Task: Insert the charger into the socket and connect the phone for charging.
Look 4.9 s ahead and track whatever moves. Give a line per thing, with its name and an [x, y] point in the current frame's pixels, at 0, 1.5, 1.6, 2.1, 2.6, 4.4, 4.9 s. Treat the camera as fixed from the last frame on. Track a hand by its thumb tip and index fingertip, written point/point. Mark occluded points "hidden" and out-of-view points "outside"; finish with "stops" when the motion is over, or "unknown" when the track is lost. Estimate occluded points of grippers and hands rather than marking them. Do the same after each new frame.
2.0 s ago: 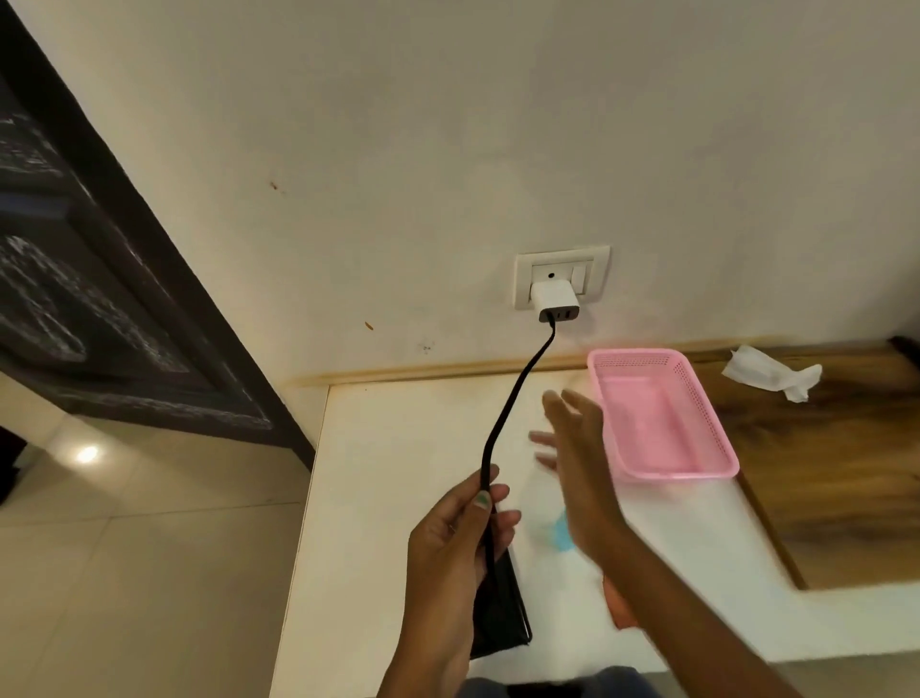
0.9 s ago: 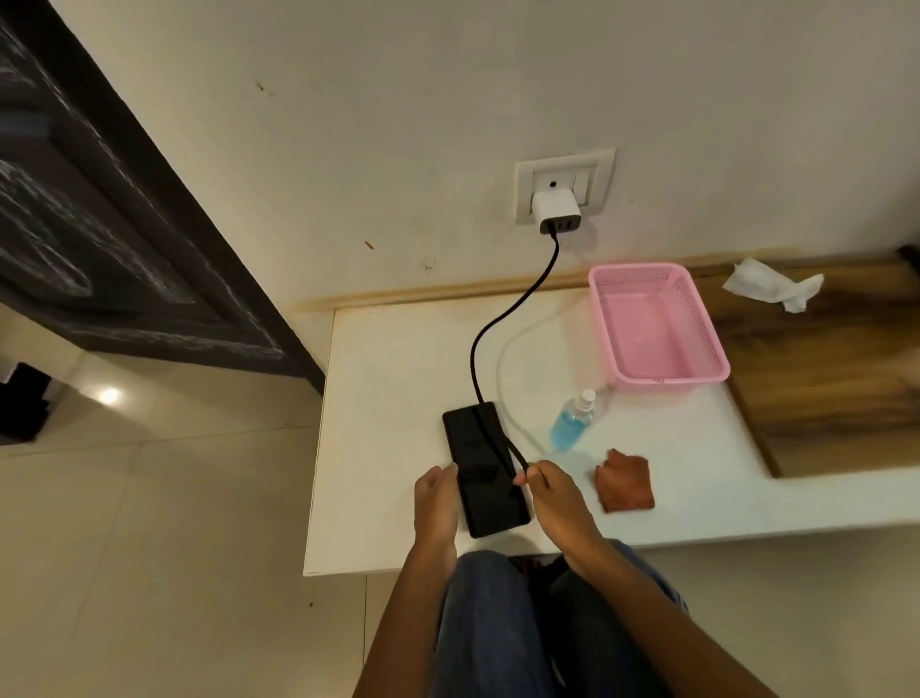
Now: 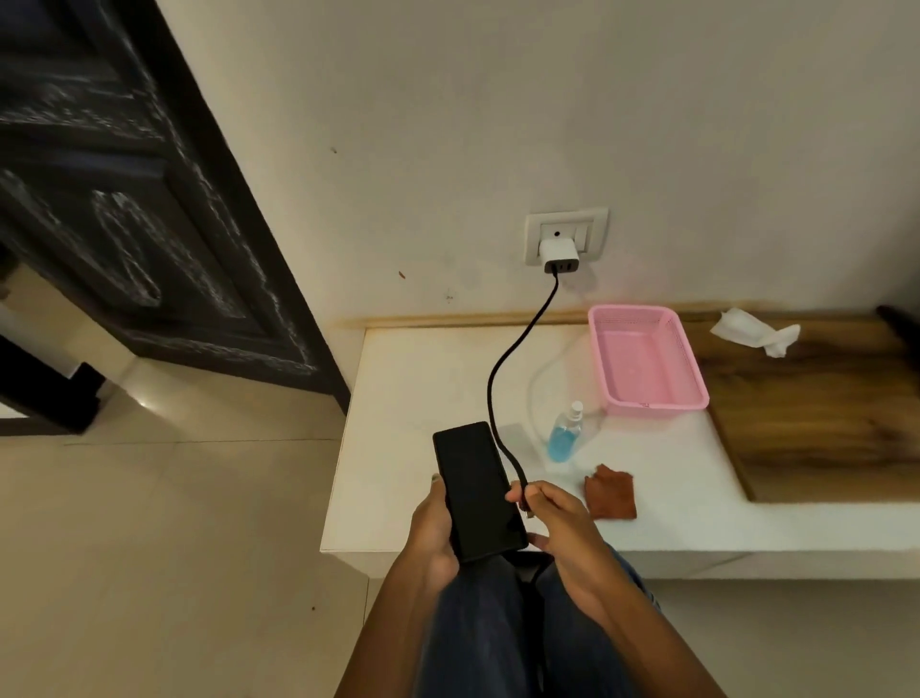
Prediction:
black charging cable: [492, 377] [536, 395] [537, 396] [538, 396] [534, 395] hidden hidden
black smartphone: [479, 489] [492, 472] [488, 470] [495, 469] [470, 459] hidden hidden
left hand: [443, 472]/[482, 488] [482, 483]/[493, 466] [480, 478]/[495, 464] [474, 470]/[500, 459] [434, 451]/[465, 448] unknown
right hand: [526, 491]/[503, 499] [539, 516]/[536, 511] [540, 524]/[538, 520] [550, 505]/[542, 515] [517, 521]/[534, 518] unknown

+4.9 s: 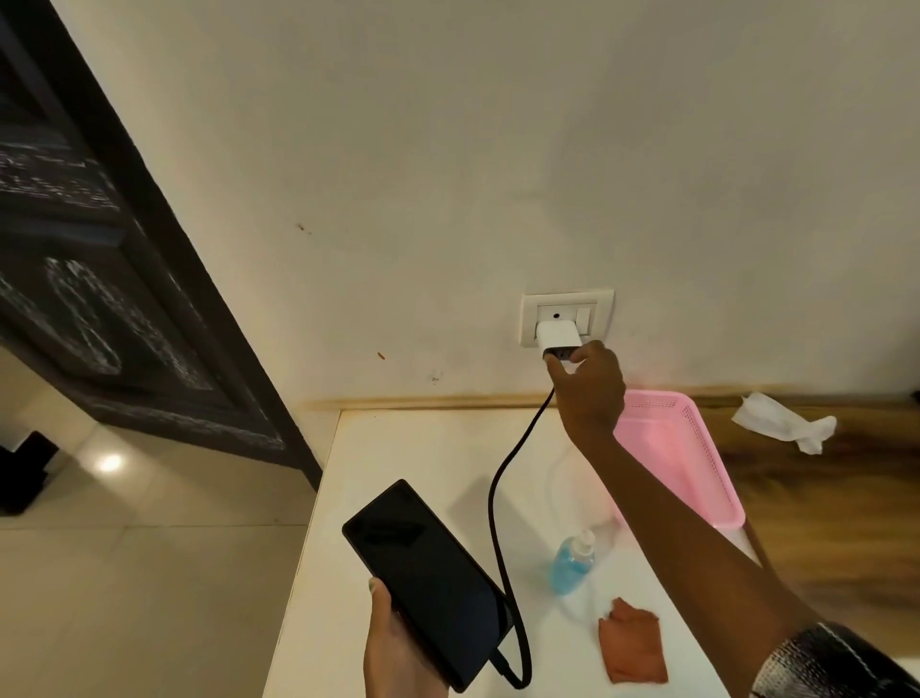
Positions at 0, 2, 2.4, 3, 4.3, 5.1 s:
black smartphone: hidden hidden hidden [437, 579] [455, 591] [433, 593]

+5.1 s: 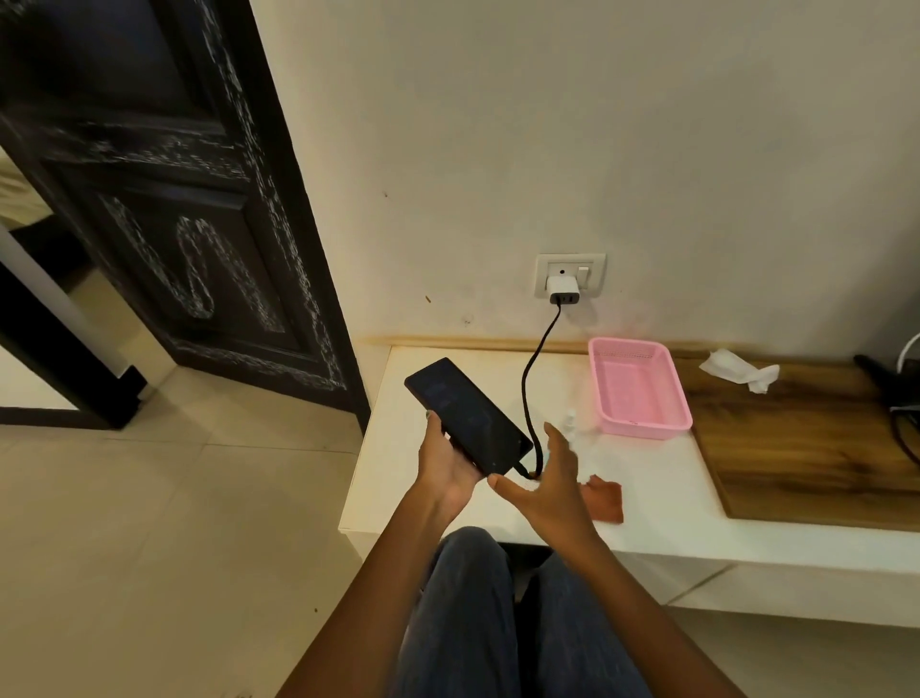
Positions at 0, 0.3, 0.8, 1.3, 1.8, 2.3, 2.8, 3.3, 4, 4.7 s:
black charging cable: [523, 391] [504, 379] [487, 371] [491, 372] [504, 380] [519, 386] [501, 383] [513, 389] [574, 387] [571, 394]
black smartphone: [469, 416] [455, 423] [445, 450] [447, 469] [444, 459] stops
left hand: [436, 407]/[469, 401] [409, 416]/[446, 410] [382, 447]/[428, 444] [385, 479]/[437, 476] [404, 455]/[430, 464] [409, 456]/[422, 467] [434, 463]/[425, 470] [435, 470]/[422, 476] [436, 472]/[427, 478] [445, 477]/[423, 483]
right hand: [489, 472]/[541, 420] [505, 458]/[513, 452] [517, 448]/[508, 443] [512, 457]/[504, 453] [514, 460]/[514, 462] [516, 474]/[517, 478] [516, 483]/[521, 479] [526, 461]/[519, 465] [530, 467]/[539, 471] [551, 484]/[561, 474]

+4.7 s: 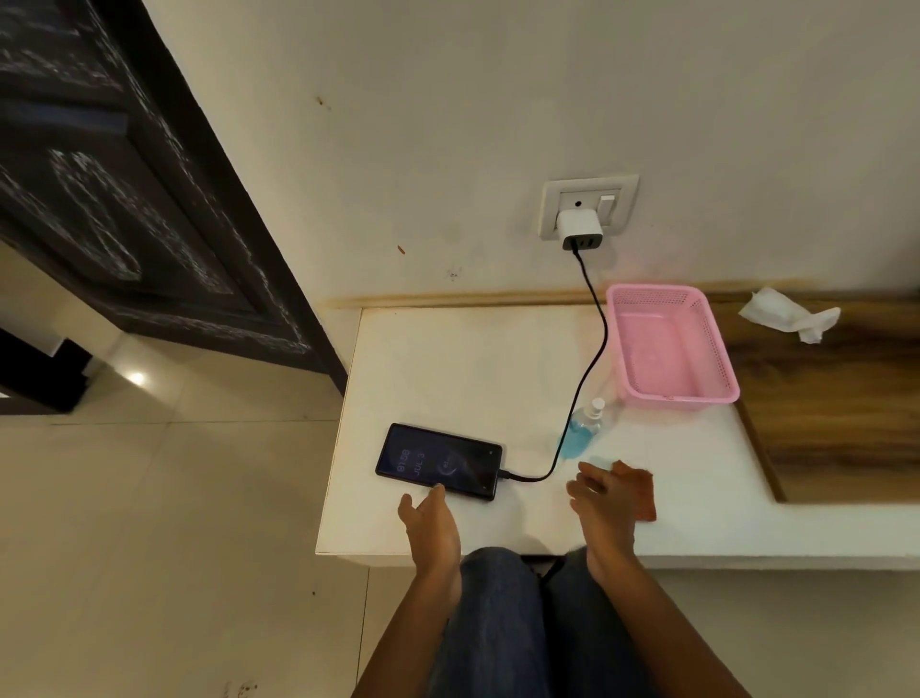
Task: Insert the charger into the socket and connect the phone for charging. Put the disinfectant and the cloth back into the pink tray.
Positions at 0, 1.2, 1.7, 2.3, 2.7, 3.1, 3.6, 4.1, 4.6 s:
blue disinfectant spray bottle: [582, 429] [683, 324] [658, 315] stops
small rust-orange cloth: [641, 494] [641, 494] [641, 494] [630, 495] [646, 485] [646, 524] [650, 622] outside outside
left hand: [440, 487]/[413, 490] [633, 470]/[633, 442] [621, 480]/[605, 446] [619, 490]/[605, 471] [661, 473]/[657, 479] [674, 484]/[682, 482] [602, 588]/[602, 571] [623, 682]/outside [651, 680]/[693, 695]
right hand: [571, 483]/[581, 467] [716, 289]/[714, 288] [681, 281]/[677, 278] [688, 305]/[698, 290] [698, 425]/[683, 409] [675, 530]/[665, 513] [680, 588]/[695, 572] [732, 644]/outside [783, 686]/outside

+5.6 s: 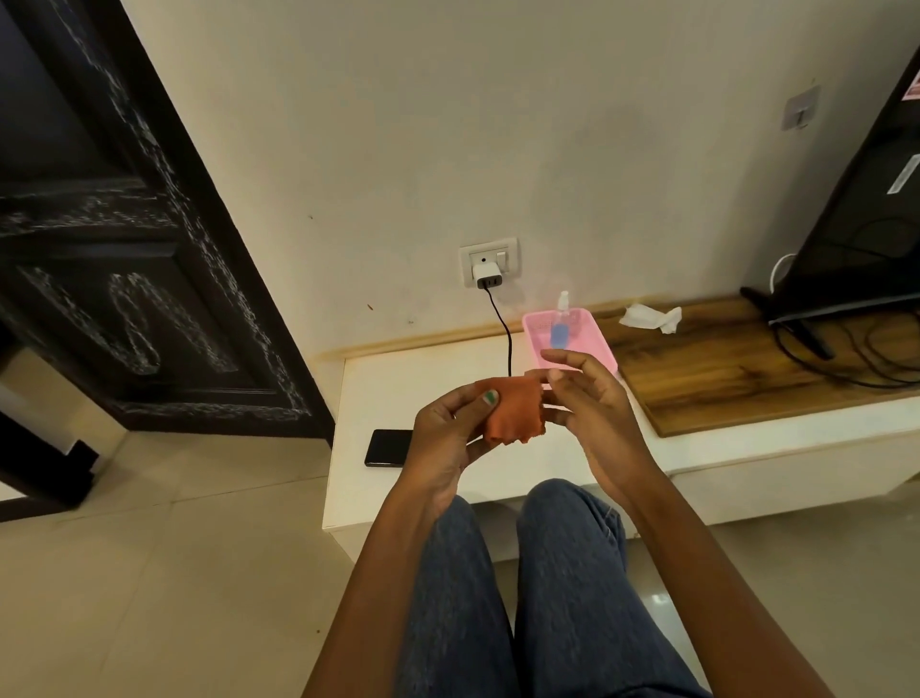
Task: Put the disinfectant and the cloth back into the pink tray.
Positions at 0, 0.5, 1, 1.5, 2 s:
small rust-orange cloth: [515, 409] [530, 398] [558, 393] [575, 348] [566, 362]
left hand: [492, 391]/[490, 381] [526, 401]/[512, 386] [543, 393]/[537, 391] [562, 358]/[562, 359] [549, 360]/[547, 363]
right hand: [547, 370]/[543, 353] [540, 381]/[545, 371] [569, 381]/[574, 375] [588, 347]/[592, 343] [581, 358]/[582, 353]

